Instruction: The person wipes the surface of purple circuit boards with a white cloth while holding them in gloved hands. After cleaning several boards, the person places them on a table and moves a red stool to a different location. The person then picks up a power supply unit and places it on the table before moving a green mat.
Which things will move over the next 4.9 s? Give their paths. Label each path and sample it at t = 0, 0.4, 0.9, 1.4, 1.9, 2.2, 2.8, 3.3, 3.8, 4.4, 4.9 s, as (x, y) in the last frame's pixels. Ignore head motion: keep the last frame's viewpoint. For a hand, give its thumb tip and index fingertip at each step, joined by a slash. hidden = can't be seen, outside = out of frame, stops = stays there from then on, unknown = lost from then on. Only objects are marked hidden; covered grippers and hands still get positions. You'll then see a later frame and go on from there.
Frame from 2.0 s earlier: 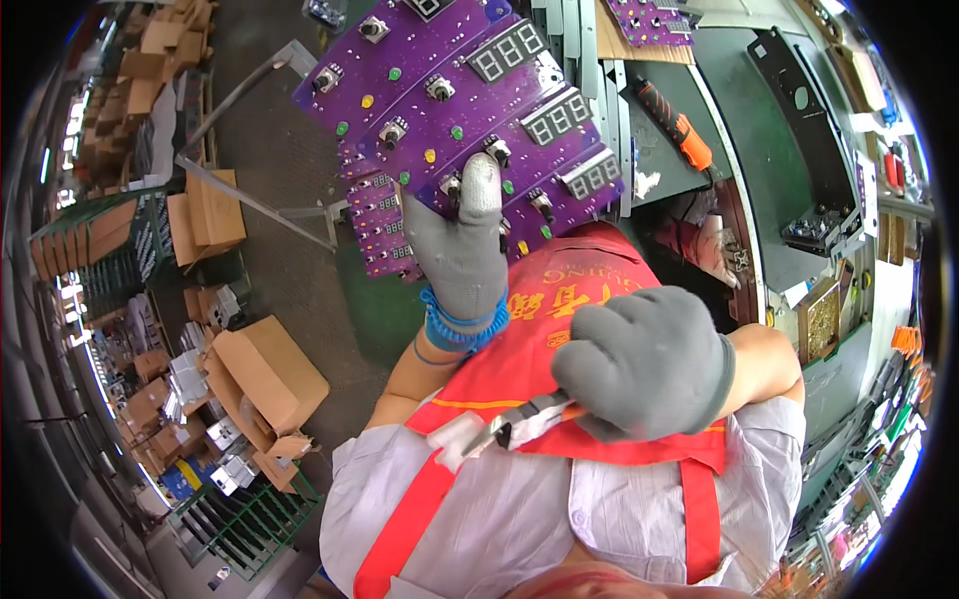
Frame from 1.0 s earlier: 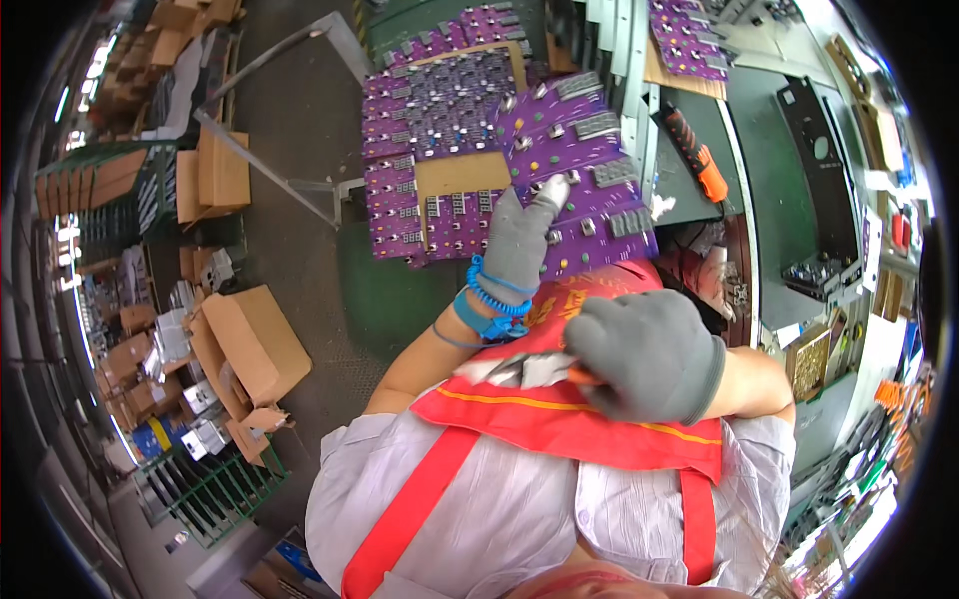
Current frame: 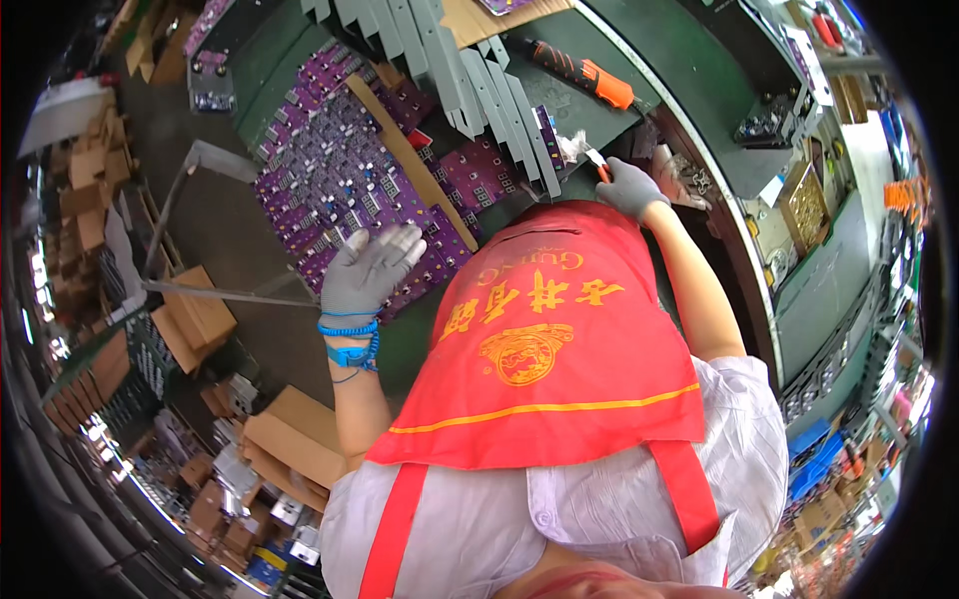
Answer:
orange-handled cutting pliers: (596, 162) (608, 178) (622, 155) (622, 164) (618, 191) (605, 229) (490, 460) (500, 204) (532, 192) (471, 396) (523, 141)
purple four-display circuit board panel: (312, 147) (322, 141) (305, 168) (431, 178) (319, 213) (270, 265) (238, 255) (253, 291) (230, 313) (231, 227) (291, 216)
white clump of peeled film: hidden hidden hidden hidden hidden hidden hidden hidden hidden (418, 428) (419, 143)
left hand: (363, 234)/(398, 225) (353, 170)/(319, 131) (299, 212)/(271, 206) (266, 341)/(327, 248) (339, 263)/(312, 246) (283, 343)/(255, 317) (248, 323)/(205, 318) (297, 310)/(242, 329) (282, 343)/(233, 338) (249, 260)/(204, 264) (299, 307)/(267, 276)
right hand: (603, 186)/(610, 177) (607, 199)/(622, 190) (624, 204)/(606, 190) (587, 239)/(539, 185) (585, 245)/(568, 199) (588, 283)/(574, 211) (544, 356)/(498, 347) (552, 218)/(523, 133) (553, 201)/(537, 109) (536, 330)/(501, 315) (567, 186)/(552, 145)

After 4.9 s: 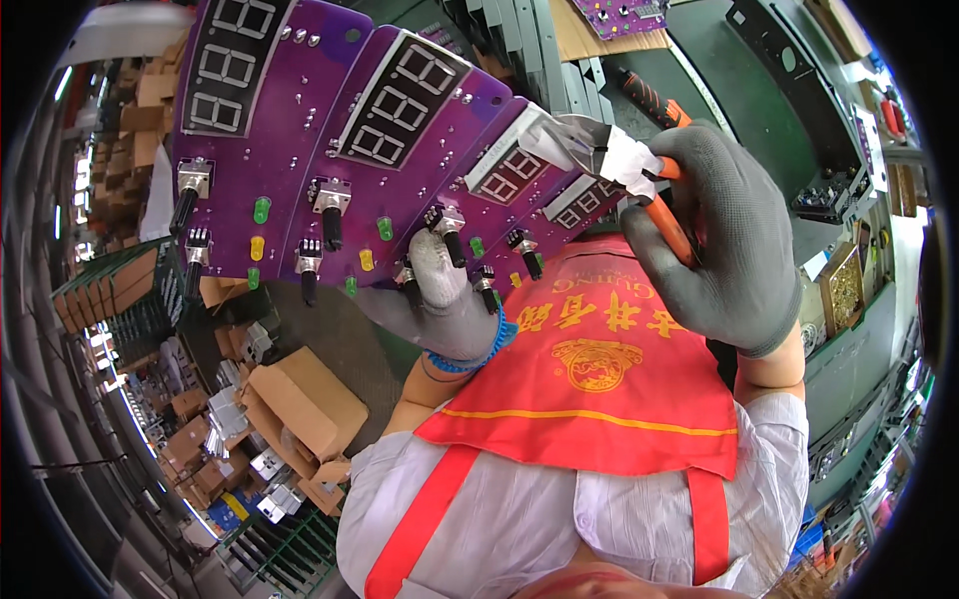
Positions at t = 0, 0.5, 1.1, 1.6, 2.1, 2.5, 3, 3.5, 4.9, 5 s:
orange-handled cutting pliers: (632, 165) (595, 296) (635, 158) (631, 172) (615, 187) (622, 231) (645, 125) (624, 238) (635, 242) (639, 242)
purple four-display circuit board panel: (397, 172) (404, 137) (438, 165) (434, 161) (426, 174) (463, 155) (479, 176) (475, 193) (434, 157) (434, 157)
purple four-display circuit board panel: hidden hidden hidden hidden hidden hidden hidden (402, 114) (403, 96) (405, 94)
white clump of peeled film: (545, 141) (481, 310) (545, 118) (530, 139) (523, 131) (491, 213) (561, 54) (547, 216) (593, 213) (596, 212)
left hand: (380, 258)/(354, 221) (412, 187)/(374, 164) (471, 236)/(425, 190) (453, 260)/(415, 213) (490, 247)/(393, 218) (518, 237)/(483, 208) (528, 256)/(468, 219) (469, 194)/(466, 181) (403, 63)/(402, 82) (400, 64)/(397, 83)
right hand: (657, 211)/(656, 174) (628, 315)/(626, 289) (640, 254)/(642, 224) (645, 222)/(664, 191) (628, 257)/(632, 235) (636, 254)/(653, 226) (627, 191)/(633, 143) (631, 280)/(638, 251) (636, 281)/(656, 259) (638, 282)/(658, 259)

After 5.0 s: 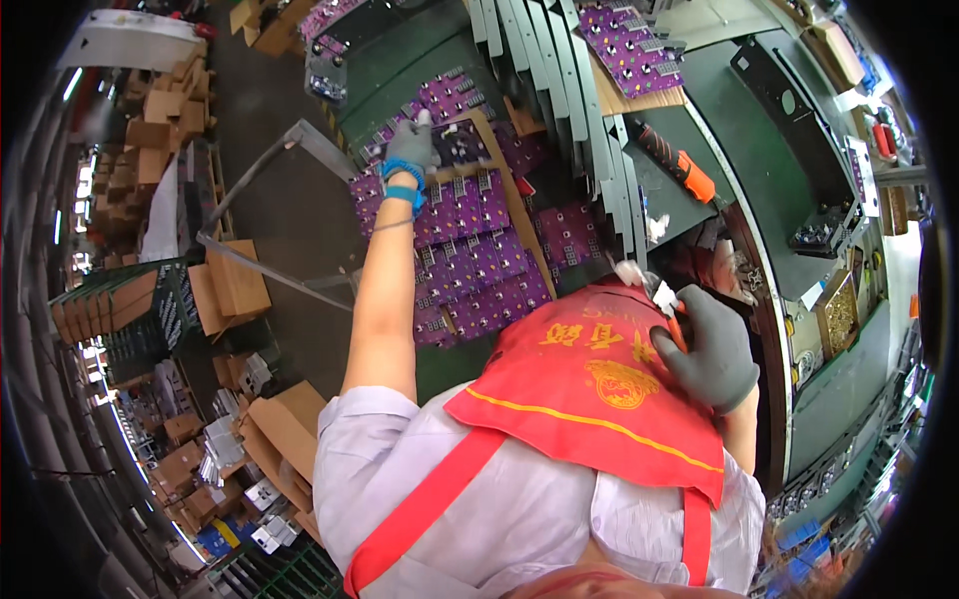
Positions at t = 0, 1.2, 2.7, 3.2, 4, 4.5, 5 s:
orange-handled cutting pliers: (665, 299) (668, 324) (695, 297) (674, 279) (689, 264) (677, 316) (681, 250)
purple four-display circuit board panel: (437, 144) (437, 237) (423, 277) (436, 259) (515, 263) (550, 268) (550, 280)
white clump of peeled film: (628, 273) (595, 315) (636, 296) (621, 262) (619, 234) (589, 295) (612, 203)
left hand: (430, 111)/(424, 129) (427, 292)/(409, 261) (399, 322)/(387, 279) (451, 302)/(413, 286) (495, 323)/(450, 273) (552, 304)/(510, 270) (549, 350)/(512, 311)
right hand: (664, 335)/(682, 314) (668, 341)/(684, 325) (693, 346)/(701, 290) (684, 303)/(690, 274) (691, 311)/(693, 274) (682, 346)/(689, 322) (681, 302)/(680, 263)

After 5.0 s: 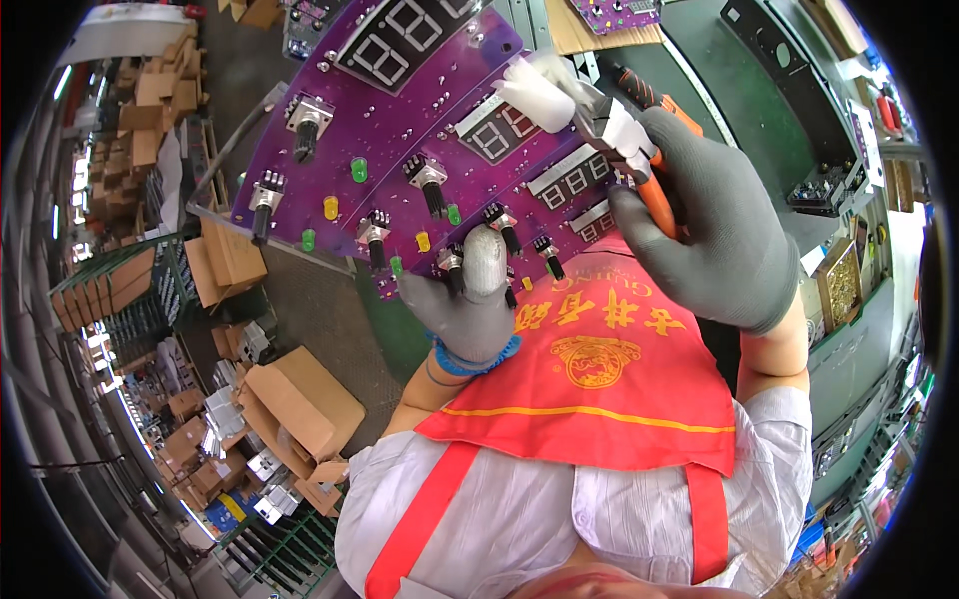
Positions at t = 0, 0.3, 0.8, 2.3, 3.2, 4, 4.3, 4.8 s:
orange-handled cutting pliers: (626, 142) (555, 398) (636, 79) (520, 389) (691, 190) (611, 106) stops
purple four-display circuit board panel: (435, 150) (469, 123) (477, 138) (507, 150) (409, 142) (429, 152) (418, 158) (418, 158)
white clump of peeled film: (536, 93) (449, 418) (536, 19) (440, 384) hidden hidden hidden hidden
left hand: (476, 259)/(431, 214) (507, 170)/(468, 146) (524, 226)/(470, 182) (525, 199)/(481, 160) (390, 150)/(403, 138) (440, 112)/(408, 103) (452, 128)/(446, 115) (669, 215)/(688, 199)
right hand: (634, 205)/(626, 156) (597, 352)/(607, 324) (630, 153)/(617, 100) (568, 371)/(581, 345) (693, 209)/(704, 199) (642, 170)/(633, 146) (625, 188)/(622, 159) (614, 175)/(615, 165)

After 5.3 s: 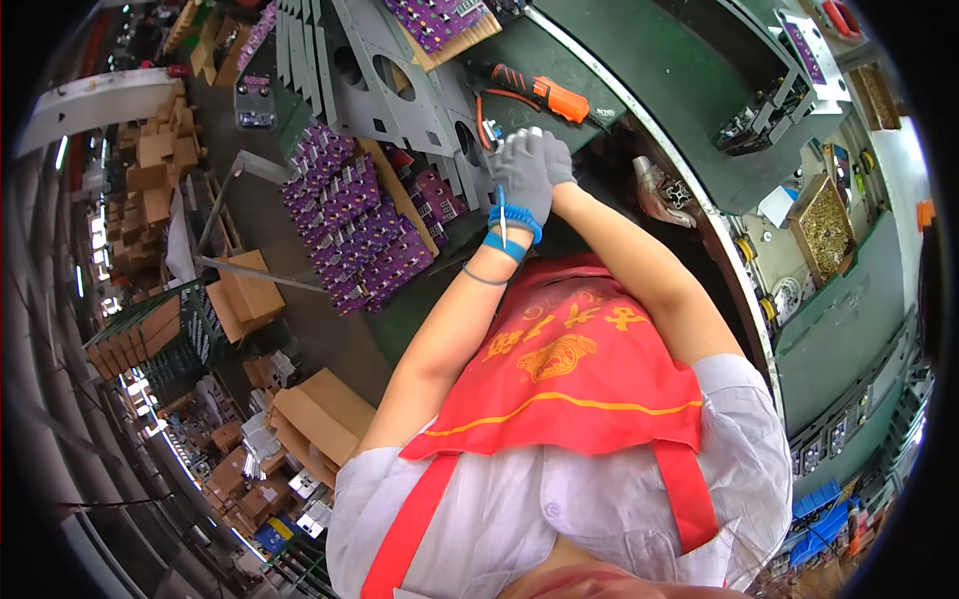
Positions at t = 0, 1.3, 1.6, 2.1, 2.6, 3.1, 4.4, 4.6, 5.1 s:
crumpled white wad of film scraps: hidden (599, 197) (626, 230) (656, 327) (566, 516) (549, 550) (591, 441) (591, 441) hidden
left hand: (532, 154)/(528, 128) (524, 144)/(505, 125) (503, 92)/(482, 74) (413, 105)/(392, 86) (669, 356)/(688, 329) (670, 469)/(683, 449) (619, 474)/(632, 473) stops
right hand: (524, 148)/(527, 142) (590, 190)/(586, 189) (634, 228)/(624, 206) (682, 358)/(675, 346) (565, 546)/(566, 543) (551, 577)/(545, 579) (559, 456)/(556, 452) (580, 441)/(585, 441) (583, 432)/(584, 434)

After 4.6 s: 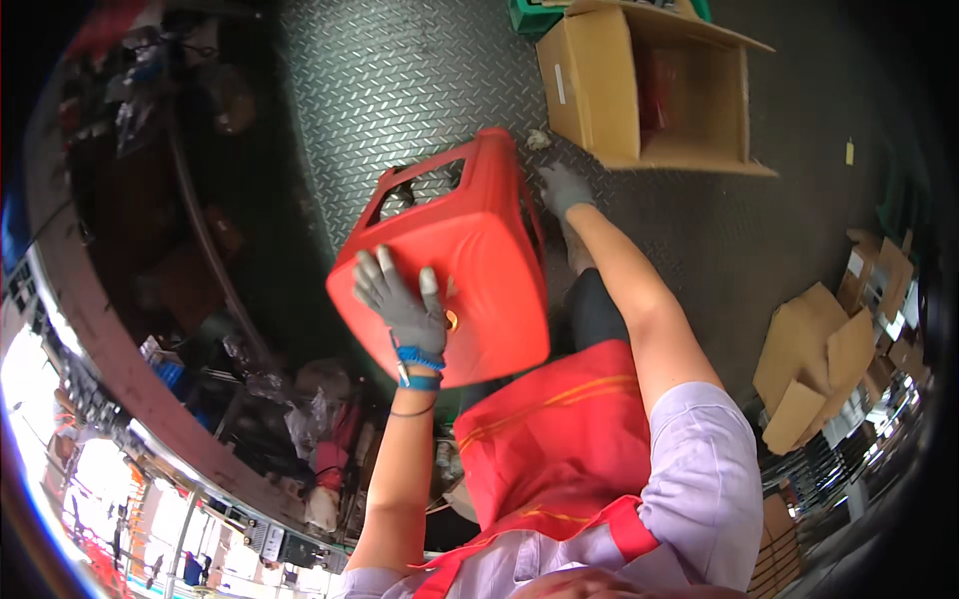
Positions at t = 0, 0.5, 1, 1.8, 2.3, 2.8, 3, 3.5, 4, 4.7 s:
left hand: (428, 271)/(380, 250) (437, 261)/(387, 245) (438, 257)/(396, 237) (420, 505)/(424, 495) (504, 494)/(512, 487) (448, 490)/(451, 479) (436, 487)/(440, 474) (414, 514)/(418, 500) (323, 366)/(323, 352) (214, 377)/(220, 379)
right hand: (546, 192)/(542, 170) (544, 159)/(547, 148) (740, 114)/(767, 82) (504, 336)/(510, 317) (296, 524)/(302, 520) (271, 486)/(271, 469) (276, 485)/(276, 474) (287, 500)/(288, 486) (380, 517)/(371, 507) (471, 464)/(462, 459)

